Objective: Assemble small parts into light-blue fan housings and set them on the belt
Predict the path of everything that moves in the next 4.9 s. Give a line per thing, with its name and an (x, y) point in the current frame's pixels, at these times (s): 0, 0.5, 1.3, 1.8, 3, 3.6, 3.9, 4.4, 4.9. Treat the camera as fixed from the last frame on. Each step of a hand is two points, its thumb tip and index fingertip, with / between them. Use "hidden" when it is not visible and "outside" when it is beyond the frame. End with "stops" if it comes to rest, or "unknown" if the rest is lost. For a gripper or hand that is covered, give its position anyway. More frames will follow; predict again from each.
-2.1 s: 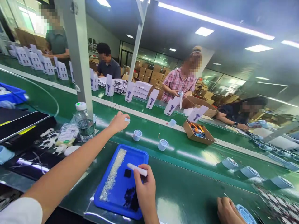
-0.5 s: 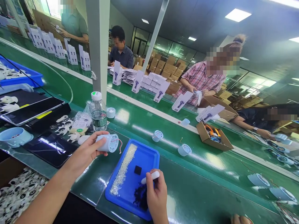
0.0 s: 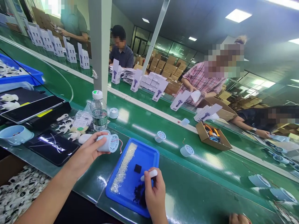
white pen-shaped tool: (149, 175) (148, 165) (151, 166) (152, 176) (125, 198) (147, 166) (144, 167) (142, 172) (150, 170)
light-blue fan housing: (108, 143) (113, 147) (124, 153) (115, 155) (131, 170) (161, 137) (161, 140) stops
light-blue fan housing: (114, 113) (114, 113) (114, 113) (114, 113) (114, 113) (114, 113) (144, 127) (144, 126) (116, 135)
left hand: (107, 137)/(108, 134) (111, 140)/(114, 137) (116, 147)/(119, 142) (116, 148)/(118, 152) (124, 168)/(119, 167) (150, 127)/(150, 125) (135, 127)/(139, 119) (139, 123)/(132, 111) (115, 131)/(111, 124)
right hand: (147, 173)/(147, 177) (148, 164)/(147, 162) (148, 166)/(148, 169) (150, 175)/(151, 170) (205, 210)/(196, 206) (146, 165)/(146, 166) (144, 166)/(143, 165) (141, 168)/(140, 170) (149, 167)/(149, 172)

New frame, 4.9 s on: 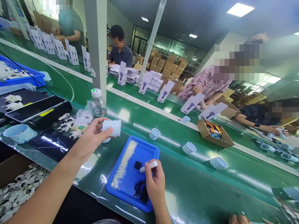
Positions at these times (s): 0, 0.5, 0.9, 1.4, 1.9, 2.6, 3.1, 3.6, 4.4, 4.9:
white pen-shaped tool: (149, 166) (149, 162) (155, 167) (153, 165) (151, 163) (150, 176) (147, 169) (145, 164) (142, 162) (140, 165)
light-blue fan housing: (112, 128) (112, 131) (119, 141) (118, 149) (116, 150) (121, 154) (123, 157) (147, 135) (146, 129) (146, 129)
light-blue fan housing: (107, 139) (107, 139) (107, 139) (107, 139) (107, 139) (107, 139) (107, 139) (107, 139) (107, 134) (111, 134)
left hand: (113, 127)/(110, 120) (111, 128)/(110, 123) (117, 138)/(121, 135) (117, 143)/(119, 143) (115, 145)/(116, 147) (123, 148)/(125, 151) (116, 142)/(117, 150) (147, 131)/(139, 129) (111, 143)/(114, 136) (113, 136)/(115, 129)
right hand: (148, 163)/(148, 167) (146, 159)/(146, 161) (158, 167)/(157, 162) (155, 162)/(153, 164) (150, 161)/(149, 162) (154, 180)/(153, 173) unknown

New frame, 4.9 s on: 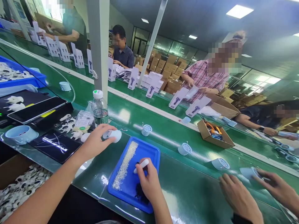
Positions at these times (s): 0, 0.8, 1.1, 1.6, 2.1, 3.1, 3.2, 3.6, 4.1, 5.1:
white pen-shaped tool: (142, 166) (145, 174) (149, 163) (151, 173) (151, 156) (154, 157) (154, 157) (151, 158) (154, 175) hidden
light-blue fan housing: (113, 136) (112, 142) (115, 141) (116, 143) (115, 146) (118, 153) (117, 153) (119, 156) (126, 154) (137, 140)
left hand: (115, 137)/(116, 130) (111, 137)/(110, 135) (111, 137)/(112, 133) (111, 140)/(112, 135) (110, 140)/(113, 137) (117, 146)/(116, 148) (116, 146)/(116, 148) (119, 146)/(117, 151) (123, 148)/(124, 149) unknown
right hand: (138, 164)/(138, 168) (142, 173)/(142, 177) (147, 163)/(147, 163) (149, 176)/(146, 170) (151, 155)/(149, 156) (153, 156)/(151, 156) (152, 156)/(151, 157) (147, 156)/(146, 158) (155, 176)/(156, 171) (219, 203)/(202, 193)

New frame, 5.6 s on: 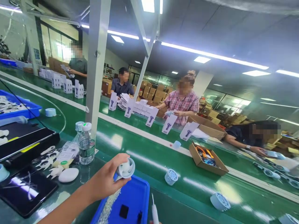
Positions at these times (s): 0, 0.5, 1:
light-blue fan housing: (125, 169) (138, 159) (146, 161)
left hand: (128, 178)/(129, 163) (142, 165)/(141, 158) (148, 168)/(147, 161)

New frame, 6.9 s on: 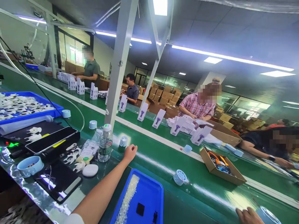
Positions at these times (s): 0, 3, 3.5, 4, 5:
white pen-shaped tool: hidden (156, 179) (151, 186) (153, 186) (170, 188)
light-blue fan housing: (123, 142) (123, 142) (123, 142) (123, 142) (150, 152)

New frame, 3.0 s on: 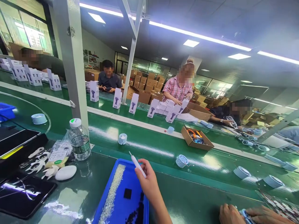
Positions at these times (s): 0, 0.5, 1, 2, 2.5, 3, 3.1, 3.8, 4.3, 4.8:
white pen-shaped tool: (138, 166) (134, 173) (136, 173) (152, 170) (150, 171) (146, 173) (147, 172) (134, 177) (155, 164) (149, 164)
light-blue fan housing: (122, 139) (122, 139) (122, 139) (135, 142) (135, 137) (138, 134) (138, 133) (142, 138) (143, 145) (145, 147)
right hand: (137, 167)/(137, 163) (132, 172)/(132, 175) (135, 170)/(135, 175) (153, 165)/(151, 170) (149, 165)/(150, 175) (144, 169)/(143, 174) (146, 169)/(144, 172) (133, 176)/(132, 181) (155, 165)/(157, 162) (147, 165)/(144, 169)

